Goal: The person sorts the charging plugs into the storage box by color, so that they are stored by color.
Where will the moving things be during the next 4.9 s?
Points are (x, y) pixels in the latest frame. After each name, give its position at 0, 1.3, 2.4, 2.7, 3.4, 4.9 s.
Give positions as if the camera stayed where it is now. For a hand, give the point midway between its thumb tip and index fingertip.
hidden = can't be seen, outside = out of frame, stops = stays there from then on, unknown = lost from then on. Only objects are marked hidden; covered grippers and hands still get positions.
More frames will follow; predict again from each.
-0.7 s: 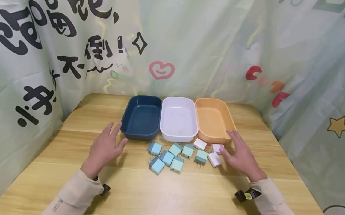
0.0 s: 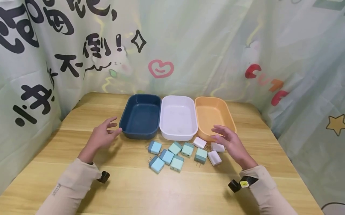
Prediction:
right hand: (218, 131) (185, 134) (166, 140) (164, 141) (158, 141) (155, 148)

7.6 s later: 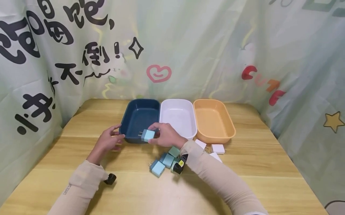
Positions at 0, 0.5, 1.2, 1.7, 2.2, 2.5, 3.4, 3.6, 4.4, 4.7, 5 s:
blue charging plug: (148, 136) (148, 131) (147, 126) (146, 124) (144, 121) (145, 119) (148, 128) stops
right hand: (150, 137) (150, 132) (149, 128) (148, 125) (147, 122) (148, 121) (149, 119) (149, 120) (154, 129) (158, 138) (161, 149)

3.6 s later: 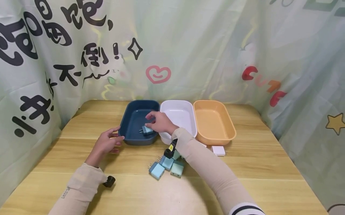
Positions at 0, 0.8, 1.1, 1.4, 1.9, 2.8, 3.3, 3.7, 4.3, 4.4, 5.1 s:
right hand: (148, 122) (153, 131) (158, 140) (160, 151) (162, 149) (182, 110) (188, 107) (171, 130) (160, 151) (159, 154) (155, 167)

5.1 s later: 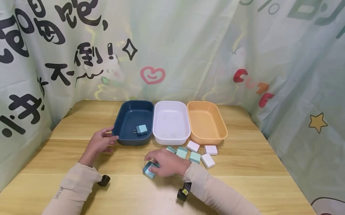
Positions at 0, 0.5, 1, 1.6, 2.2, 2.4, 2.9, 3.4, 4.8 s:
blue charging plug: (150, 170) (150, 171) (150, 171) (145, 161) (141, 153) (139, 150) (137, 142) (137, 136) (133, 127)
right hand: (149, 166) (150, 171) (151, 172) (146, 163) (142, 154) (140, 152) (137, 144) (137, 137) (134, 127)

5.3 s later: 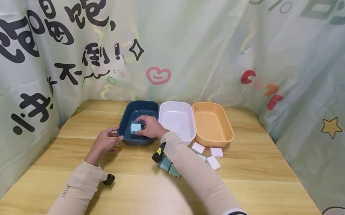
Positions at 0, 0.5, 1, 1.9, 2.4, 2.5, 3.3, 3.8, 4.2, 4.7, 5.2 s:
blue charging plug: (136, 127) (136, 128) (130, 134) stops
right hand: (137, 127) (137, 128) (139, 127) (152, 130) (156, 139) (156, 141) (162, 154) (168, 158) (166, 159) (163, 163) (162, 165)

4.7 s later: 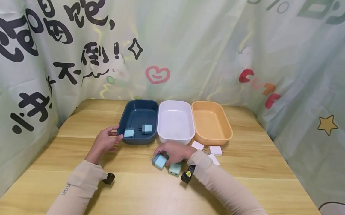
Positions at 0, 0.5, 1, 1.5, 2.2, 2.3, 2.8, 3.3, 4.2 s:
blue charging plug: (160, 161) (158, 161) (158, 159) (157, 156) (155, 152) (154, 150) (152, 146) (149, 140) (145, 136)
right hand: (163, 162) (161, 163) (161, 161) (160, 158) (157, 153) (157, 152) (154, 147) (151, 141) (147, 137)

